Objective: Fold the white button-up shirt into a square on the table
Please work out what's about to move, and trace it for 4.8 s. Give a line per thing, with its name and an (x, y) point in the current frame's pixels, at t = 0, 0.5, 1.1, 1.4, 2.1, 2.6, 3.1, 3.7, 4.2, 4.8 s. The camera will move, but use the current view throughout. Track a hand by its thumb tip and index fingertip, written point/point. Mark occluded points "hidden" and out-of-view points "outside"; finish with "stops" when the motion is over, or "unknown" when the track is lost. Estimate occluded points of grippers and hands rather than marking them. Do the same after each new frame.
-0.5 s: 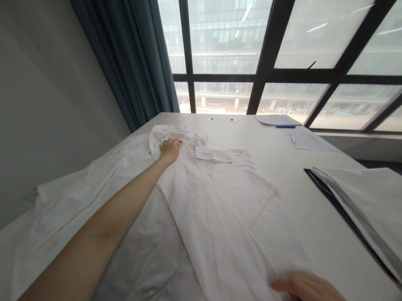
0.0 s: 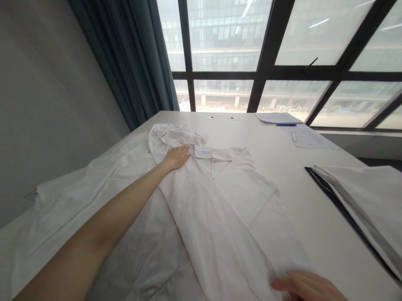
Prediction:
white button-up shirt: (210, 219) (209, 228) (209, 237) (210, 240) (207, 247) (209, 237) (209, 238) (208, 235) stops
left hand: (188, 154)/(189, 147) (163, 169)/(160, 169) (190, 204)/(195, 191) (184, 214)/(190, 198) (164, 233)/(166, 227) (200, 203)/(201, 185) (184, 172)/(183, 161) (200, 181)/(194, 165) (195, 161)/(187, 151) (192, 158)/(188, 149)

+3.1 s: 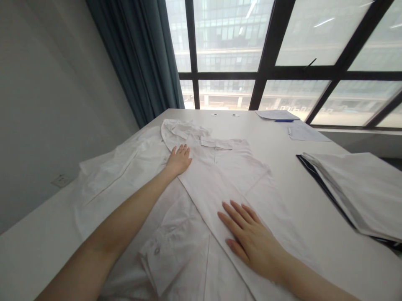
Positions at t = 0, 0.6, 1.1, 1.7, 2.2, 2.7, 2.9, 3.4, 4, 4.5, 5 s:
left hand: (192, 157)/(190, 149) (205, 165)/(200, 153) (200, 150)/(193, 142) (198, 147)/(194, 140) (210, 193)/(212, 177) (199, 187)/(202, 176) (195, 201)/(197, 186) (182, 209)/(188, 195) (181, 202)/(189, 192) (179, 154)/(174, 151) (183, 144)/(178, 144)
right hand: (228, 240)/(218, 215) (229, 239)/(217, 215) (230, 241)/(217, 216) (230, 241)/(217, 216) (228, 239)/(217, 214) (251, 251)/(241, 223) (267, 220)/(260, 204) (258, 210)/(254, 202) (257, 213)/(245, 205) (257, 216)/(242, 201) (254, 217)/(242, 201)

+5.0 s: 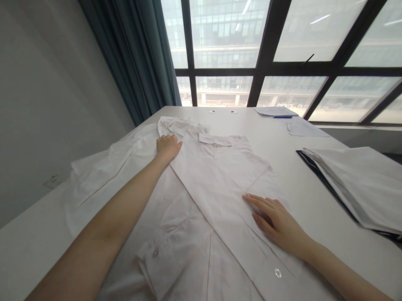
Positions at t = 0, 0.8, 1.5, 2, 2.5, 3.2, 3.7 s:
left hand: (181, 141)/(176, 141) (201, 156)/(199, 151) (198, 150)/(190, 141) (208, 206)/(210, 185) (201, 200)/(205, 182) (201, 203)/(205, 185) (198, 200)/(204, 185)
right hand: (256, 214)/(243, 198) (256, 214)/(244, 198) (259, 211)/(245, 197) (256, 220)/(242, 206) (246, 224)/(229, 206) (237, 232)/(224, 211) (236, 239)/(222, 221)

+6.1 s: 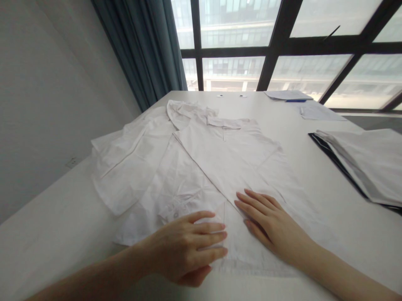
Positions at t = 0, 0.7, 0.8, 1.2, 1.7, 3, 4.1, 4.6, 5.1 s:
white button-up shirt: (224, 176) (224, 177) (224, 177) (224, 178) (224, 179) (223, 179) (228, 204) (227, 204) (233, 195)
left hand: (211, 266)/(226, 256) (204, 218)/(215, 197) (204, 218)/(215, 197) (202, 207)/(213, 194) (229, 178)/(235, 165) (198, 119)/(195, 120) (164, 159)/(172, 147) (172, 147)/(172, 143) (187, 164)/(191, 157)
right hand: (247, 220)/(233, 204) (252, 219)/(233, 204) (254, 219)/(233, 204) (259, 217)/(235, 206) (255, 199)/(244, 184) unknown

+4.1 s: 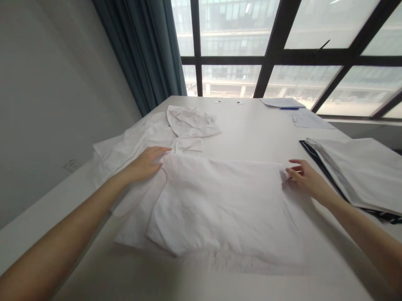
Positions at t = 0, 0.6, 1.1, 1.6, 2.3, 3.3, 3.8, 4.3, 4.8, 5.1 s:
white button-up shirt: (223, 207) (223, 208) (228, 199) stops
left hand: (164, 164)/(172, 153) (172, 153)/(172, 149) (186, 169)/(190, 163) (196, 226)/(212, 220) (175, 188)/(177, 178) (195, 225)/(191, 232) (196, 231)/(191, 238) (185, 205)/(195, 199) (174, 190)/(177, 181) (173, 192)/(179, 182)
right hand: (287, 170)/(288, 164) (279, 160)/(278, 157) (276, 179)/(268, 172) (287, 230)/(272, 213) (295, 214)/(287, 206) (281, 238)/(269, 235) (275, 251)/(269, 253) (286, 209)/(287, 197) (286, 210)/(284, 201) (289, 211)/(285, 199)

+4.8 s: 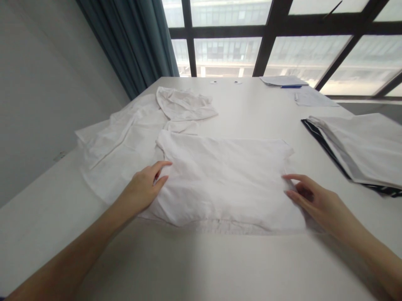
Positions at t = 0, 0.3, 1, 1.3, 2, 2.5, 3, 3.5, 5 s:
left hand: (168, 175)/(171, 166) (167, 178)/(174, 167) (192, 216)/(205, 195) (216, 161)/(219, 153) (209, 155)/(209, 141) (171, 140)/(170, 133) (172, 140)/(175, 132) (173, 141)/(174, 126) (167, 142)/(175, 133)
right hand: (286, 189)/(284, 181) (289, 190)/(285, 178) (286, 227)/(266, 197) (249, 162)/(242, 154) (268, 153)/(267, 142) (289, 145)/(291, 136) (290, 148)/(286, 135) (292, 145)/(288, 136) (298, 149)/(293, 135)

